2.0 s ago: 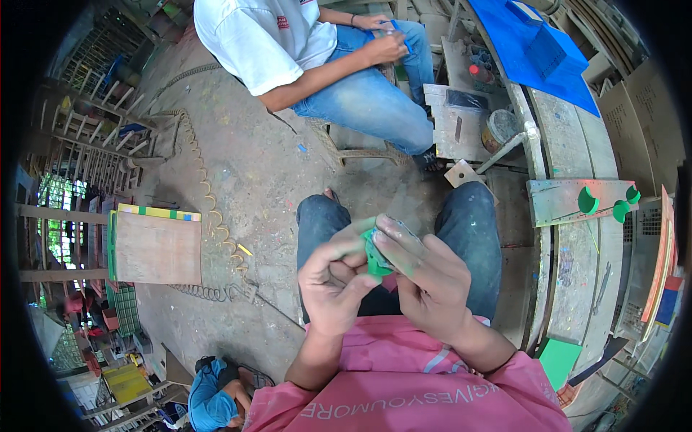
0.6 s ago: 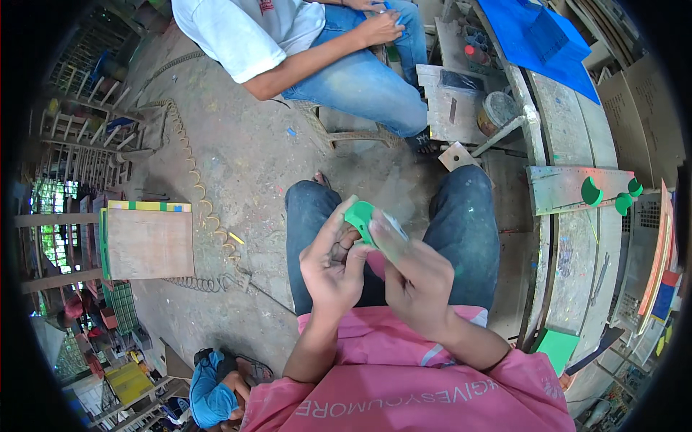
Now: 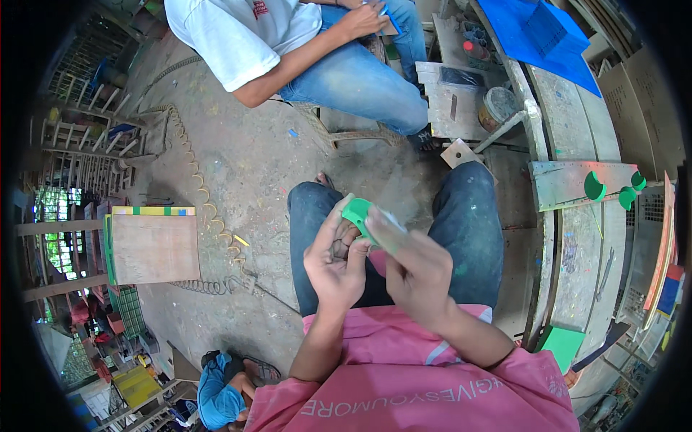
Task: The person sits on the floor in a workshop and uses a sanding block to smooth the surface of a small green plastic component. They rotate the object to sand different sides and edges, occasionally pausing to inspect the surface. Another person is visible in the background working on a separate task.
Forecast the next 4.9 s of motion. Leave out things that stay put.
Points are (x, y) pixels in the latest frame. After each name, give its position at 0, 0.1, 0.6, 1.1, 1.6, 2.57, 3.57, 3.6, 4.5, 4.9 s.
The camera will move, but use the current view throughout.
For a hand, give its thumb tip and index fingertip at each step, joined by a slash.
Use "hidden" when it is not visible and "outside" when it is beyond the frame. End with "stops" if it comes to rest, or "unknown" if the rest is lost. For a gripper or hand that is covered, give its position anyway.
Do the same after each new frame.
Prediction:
green crescent-shaped piece: (359, 217) (361, 214) (363, 213) (364, 215) (360, 218) (353, 223) (380, 250) (384, 250) (338, 282) (333, 296)
folded sandpaper: (391, 221) (386, 200) (387, 199) (385, 199) (389, 207) (384, 234) (428, 175) (430, 174) (366, 317) (366, 291)
left hand: (366, 234)/(346, 198) (367, 232)/(347, 196) (367, 230)/(349, 195) (366, 231)/(347, 197) (367, 234)/(346, 199) (360, 239)/(339, 201) (391, 253)/(385, 224) (391, 248)/(390, 227) (335, 307)/(331, 251) (324, 315)/(342, 264)
right hand: (393, 250)/(375, 216) (391, 239)/(374, 203) (390, 239)/(372, 205) (388, 239)/(374, 205) (388, 247)/(376, 216) (390, 256)/(369, 235) (430, 194)/(427, 170) (431, 192)/(428, 169) (378, 316)/(352, 319) (381, 302)/(349, 299)

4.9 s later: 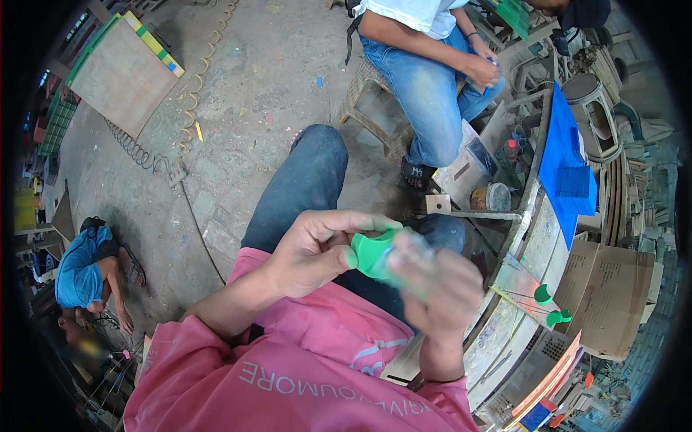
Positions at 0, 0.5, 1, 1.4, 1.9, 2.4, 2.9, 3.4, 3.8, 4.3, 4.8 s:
green crescent-shaped piece: (371, 249) (372, 259) (380, 248) (374, 253) (379, 241) (378, 241) (378, 243) (388, 255) (387, 255) (391, 248) (392, 245)
folded sandpaper: (402, 262) (400, 265) (387, 283) (405, 253) (383, 276) (377, 282) (463, 255) (409, 269) (397, 284) stops
left hand: (359, 264)/(390, 225) (366, 266)/(389, 233) (368, 261)/(392, 232) (366, 261)/(394, 229) (363, 254)/(389, 225) (365, 256)/(390, 224) (359, 262)/(384, 209) (373, 281)/(388, 219) (367, 285)/(392, 230) (373, 280)/(390, 223) (373, 268)/(393, 222)
right hand: (399, 280)/(391, 262) (407, 280)/(391, 259) (406, 284)/(389, 265) (408, 280)/(391, 263) (401, 272)/(387, 257) (398, 278)/(381, 265) (454, 255)/(460, 239) (412, 283)/(399, 270) (408, 291)/(390, 273) (409, 287)/(387, 272) (415, 281)/(393, 265)

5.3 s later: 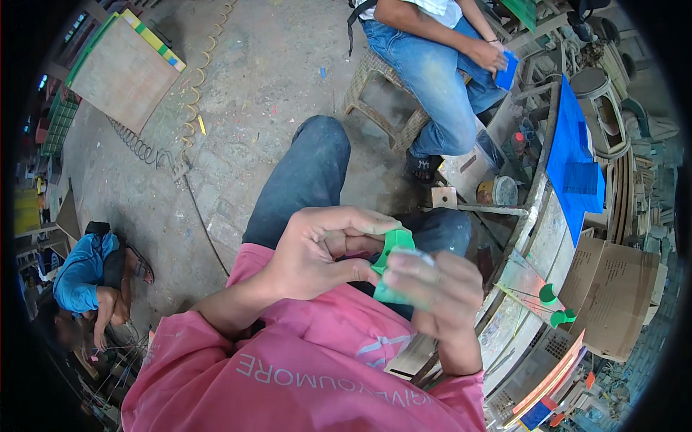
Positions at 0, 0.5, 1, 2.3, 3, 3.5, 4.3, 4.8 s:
green crescent-shaped piece: (394, 247) (392, 251) (391, 264) (385, 246) (377, 247) (380, 252) (399, 253) (395, 259)
folded sandpaper: (401, 275) (408, 268) (419, 248) (395, 291) (394, 286) (441, 228) (445, 207) (450, 212)
left hand: (375, 273)/(395, 224) (378, 280)/(392, 220) (372, 284)/(391, 225) (368, 257)/(394, 221) (359, 256)/(387, 215) (366, 256)/(391, 221) (395, 277)/(415, 229) (398, 267)/(415, 238)
right hand: (416, 287)/(393, 266) (417, 291)/(394, 267) (417, 287)/(398, 264) (413, 292)/(393, 278) (408, 286)/(390, 271) (436, 259)/(427, 238) (440, 218)/(445, 200) (441, 223)/(454, 200)

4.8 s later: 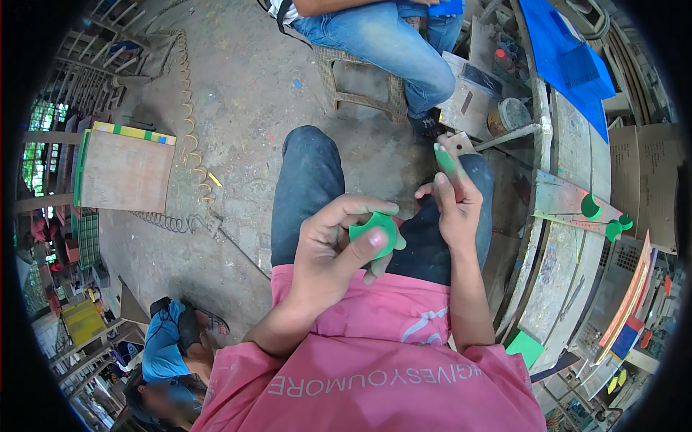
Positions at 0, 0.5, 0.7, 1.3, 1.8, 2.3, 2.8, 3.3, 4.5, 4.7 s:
green crescent-shaped piece: (375, 234) (380, 226) (385, 231) (400, 245) (407, 227) (424, 238) (421, 248) (418, 233) (415, 255) (416, 255)
folded sandpaper: (444, 161) (467, 223) (441, 274) (434, 244) (423, 257) (462, 188) (448, 220) (433, 172) (453, 258) (470, 219)
left hand: (380, 241)/(390, 205) (371, 224)/(368, 187) (376, 231)/(371, 197) (391, 249)/(392, 222) (395, 230)/(403, 207) (410, 238)/(419, 218) (404, 244)/(412, 228) (405, 243)/(415, 219) (415, 260)/(395, 199) (417, 260)/(394, 196)
right hand: (439, 176)/(443, 147) (455, 224)/(459, 223) (410, 268)/(441, 262) (414, 252)/(449, 239) (412, 258)/(439, 249) (444, 200)/(470, 205) (436, 224)/(457, 186) (412, 261)/(443, 155) (440, 256)/(456, 180) (449, 231)/(470, 164)

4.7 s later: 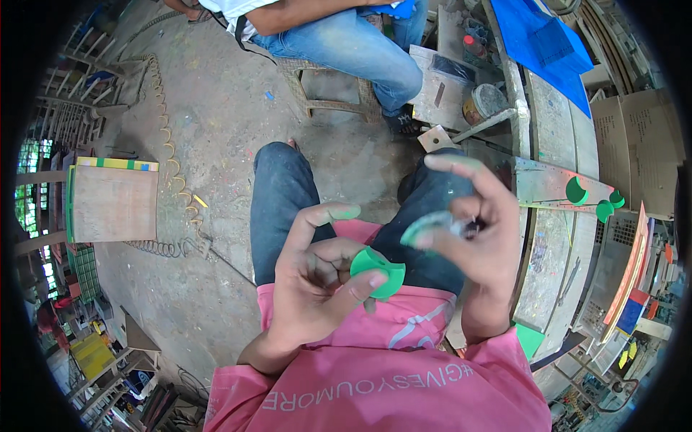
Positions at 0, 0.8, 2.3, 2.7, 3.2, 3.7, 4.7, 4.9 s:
green crescent-shaped piece: (378, 272) (377, 249) (372, 258) (372, 259) (370, 261) (362, 250) (371, 270) (376, 266)
folded sandpaper: (435, 228) (436, 211) (433, 257) (408, 272) (454, 241) (439, 238) (437, 232) (437, 246)
left hand: (380, 276)/(349, 213) (384, 277)/(379, 215) (382, 297)/(370, 221) (383, 302)/(368, 226) (376, 294)/(370, 225) (369, 273)/(357, 214) (373, 289)/(376, 235) (378, 283)/(376, 228)
right hand: (413, 242)/(429, 169) (391, 267)/(413, 213) (393, 262)/(429, 256) (385, 264)/(429, 253) (410, 247)/(450, 233) (405, 270)/(420, 244) (407, 258)/(436, 238) (389, 281)/(406, 257)

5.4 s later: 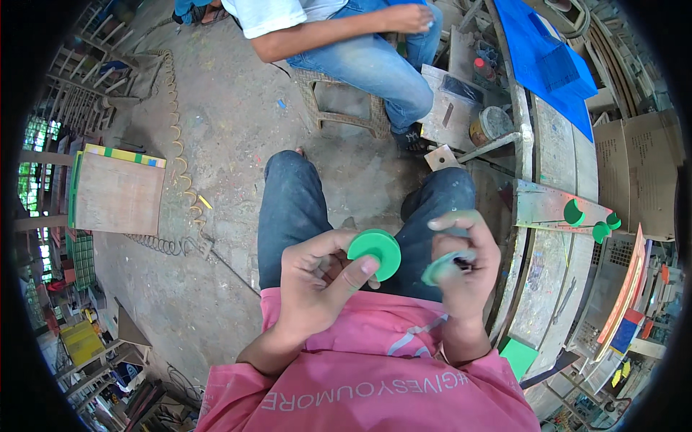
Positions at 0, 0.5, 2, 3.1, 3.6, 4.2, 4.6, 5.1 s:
green crescent-shaped piece: (374, 254) (372, 259) (372, 273) (380, 291) (388, 281) (387, 285) (393, 293) (389, 297)
folded sandpaper: (446, 267) (428, 245) (403, 300) (429, 289) (426, 256) (417, 243) (401, 245) (458, 247)
left hand: (373, 269)/(377, 247) (374, 265)/(379, 246) (371, 281)/(371, 274) (381, 296)/(388, 288) (385, 295)/(387, 279) (382, 291)/(388, 259) (385, 302)/(395, 269) (378, 293)/(385, 274)
right hand: (412, 273)/(436, 223) (405, 247)/(433, 185) (382, 298)/(416, 238) (410, 288)/(426, 227) (398, 292)/(405, 252) (404, 274)/(390, 267) (402, 269)/(383, 263) (480, 253)/(436, 265)

